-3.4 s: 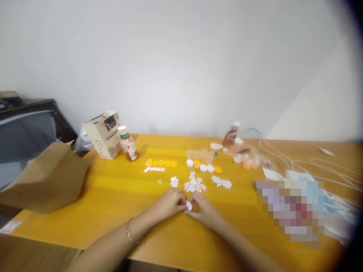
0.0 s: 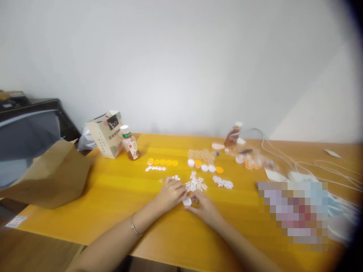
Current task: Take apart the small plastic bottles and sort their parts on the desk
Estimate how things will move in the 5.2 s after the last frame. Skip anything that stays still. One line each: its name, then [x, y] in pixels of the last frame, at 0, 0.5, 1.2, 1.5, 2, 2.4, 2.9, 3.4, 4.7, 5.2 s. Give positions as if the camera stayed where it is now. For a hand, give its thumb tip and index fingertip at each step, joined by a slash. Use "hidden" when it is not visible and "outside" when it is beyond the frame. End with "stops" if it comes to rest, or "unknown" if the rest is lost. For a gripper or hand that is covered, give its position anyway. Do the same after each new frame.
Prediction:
white round plastic bottle base: [187, 202] [187, 201] [188, 201] [189, 202] [190, 203] [189, 203] [187, 202] [187, 202] [156, 161] [158, 161]
small white plastic plug: [185, 192] [173, 179] hidden hidden hidden hidden hidden hidden hidden hidden
tiny metal spring: hidden hidden hidden hidden [189, 201] [188, 199] [159, 177] [160, 180] hidden hidden
left hand: [185, 191]/[184, 193] [174, 179]/[171, 181] [187, 202]/[185, 199] [186, 201]/[185, 200] [186, 202]/[185, 202] [187, 200]/[187, 199] [156, 175]/[156, 178] [161, 178]/[157, 181] [154, 161]/[155, 164] [157, 163]/[156, 166]

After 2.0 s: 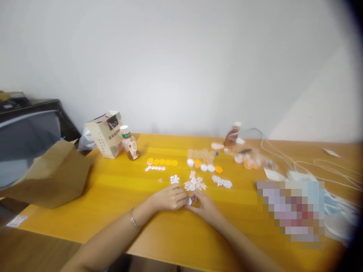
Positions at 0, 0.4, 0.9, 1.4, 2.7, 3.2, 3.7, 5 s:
white round plastic bottle base: [189, 202] [188, 202] [187, 201] [187, 201] [156, 161] stops
small white plastic disc: hidden hidden hidden hidden [186, 202] [186, 202] [186, 202] [153, 170]
tiny metal spring: [188, 200] [187, 198] [158, 176] [160, 179] hidden hidden hidden hidden
orange round plastic bottle collar: [247, 164] [247, 164] [247, 164] [247, 164] hidden hidden [246, 164] [191, 200]
left hand: [185, 201]/[185, 201] [186, 199]/[186, 199] [156, 174]/[156, 177] [160, 178]/[157, 181] [154, 161]/[154, 164] [156, 163]/[156, 165] [183, 191]/[186, 186] [153, 170]/[156, 167]

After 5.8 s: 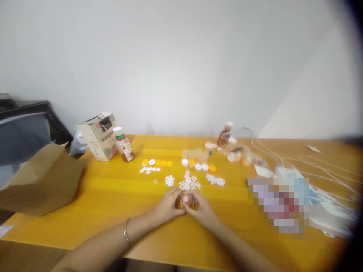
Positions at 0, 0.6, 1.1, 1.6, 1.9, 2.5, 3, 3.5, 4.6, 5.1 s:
clear plastic bottle cap: [186, 198] [187, 200] [185, 199] [185, 200] [185, 201] [186, 201] [185, 201] [196, 189] [200, 155] hidden
right hand: [185, 203]/[183, 197] [183, 204]/[185, 198] [180, 205]/[183, 192] [184, 205]/[184, 198] [181, 208]/[184, 194] [186, 204]/[184, 203] [182, 204]/[182, 196] [194, 190]/[192, 182] [198, 156]/[199, 150] [183, 205]/[182, 203]

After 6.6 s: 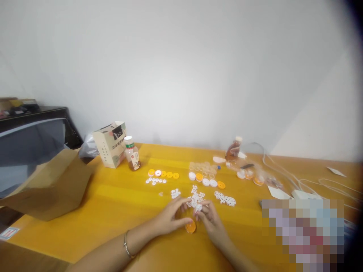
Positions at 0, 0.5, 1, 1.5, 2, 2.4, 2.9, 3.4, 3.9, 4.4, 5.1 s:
white plastic nozzle insert: [197, 207] [191, 208] [191, 213] [192, 214] [192, 210] [195, 204] [197, 200] [197, 201] [194, 206] [193, 205] [194, 208]
left hand: [192, 222]/[193, 201] [194, 211]/[194, 208] [191, 216]/[195, 212] [191, 217]/[194, 214] [190, 214]/[193, 215] [186, 208]/[191, 202] [189, 199]/[189, 196] [193, 195]/[193, 195] [191, 201]/[190, 207] [189, 200]/[188, 209] [192, 204]/[192, 212]
right hand: [199, 209]/[198, 206] [194, 209]/[197, 211] [192, 209]/[191, 211] [193, 210]/[192, 214] [192, 209]/[192, 208] [198, 204]/[197, 202] [199, 202]/[200, 198] [196, 205]/[198, 198] [193, 210]/[193, 203] [197, 203]/[194, 207] [195, 203]/[195, 210]

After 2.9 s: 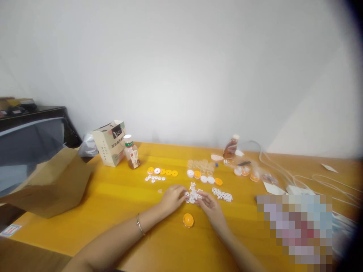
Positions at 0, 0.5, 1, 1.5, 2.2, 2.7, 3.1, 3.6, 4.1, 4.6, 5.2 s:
white plastic nozzle insert: [195, 196] [195, 197] [192, 202] [191, 201] [192, 204] [189, 199] [191, 198] [191, 200] [195, 207] stops
small white plastic ring: hidden hidden hidden hidden hidden hidden [197, 197] [196, 199] [199, 197] [229, 194] [226, 191]
left hand: [188, 196]/[187, 193] [191, 191]/[191, 192] [189, 197]/[188, 203] [187, 196]/[186, 205] [190, 199]/[190, 207] [186, 194]/[185, 203] [187, 196]/[186, 203] [188, 197]/[187, 204] [190, 201]/[192, 204] [192, 234]/[193, 211] [187, 233]/[190, 217]
right hand: [197, 198]/[197, 194] [194, 200]/[195, 195] [191, 205]/[191, 199] [195, 199]/[192, 203] [193, 199]/[193, 206] [194, 198]/[194, 200] [195, 198]/[196, 198] [193, 208]/[194, 199] [200, 200]/[199, 197] [228, 193]/[228, 193] [224, 189]/[225, 189]

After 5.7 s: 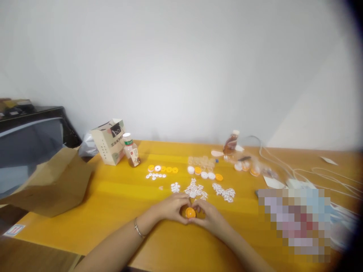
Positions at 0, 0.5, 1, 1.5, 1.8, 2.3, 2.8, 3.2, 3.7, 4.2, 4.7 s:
orange round plastic bottle collar: [191, 213] [205, 187] [205, 173] stops
small white plastic plug: hidden hidden hidden hidden hidden hidden [190, 211] [178, 188] [175, 186] hidden hidden
left hand: [189, 222]/[190, 212] [189, 223]/[191, 211] [190, 224]/[192, 211] [190, 224]/[192, 211] [189, 225]/[193, 212] [190, 215]/[191, 214] [189, 213]/[186, 216] [180, 191]/[179, 194] [176, 186]/[175, 188] [192, 215]/[192, 212] [193, 214]/[192, 212]
right hand: [190, 219]/[192, 212] [204, 189]/[205, 182] [204, 174]/[204, 169] [199, 192]/[198, 189] [191, 225]/[192, 211] [190, 218]/[192, 213] [192, 217]/[193, 214] [191, 217]/[192, 212] [191, 218]/[191, 211] [190, 216]/[194, 212] [189, 217]/[195, 213]

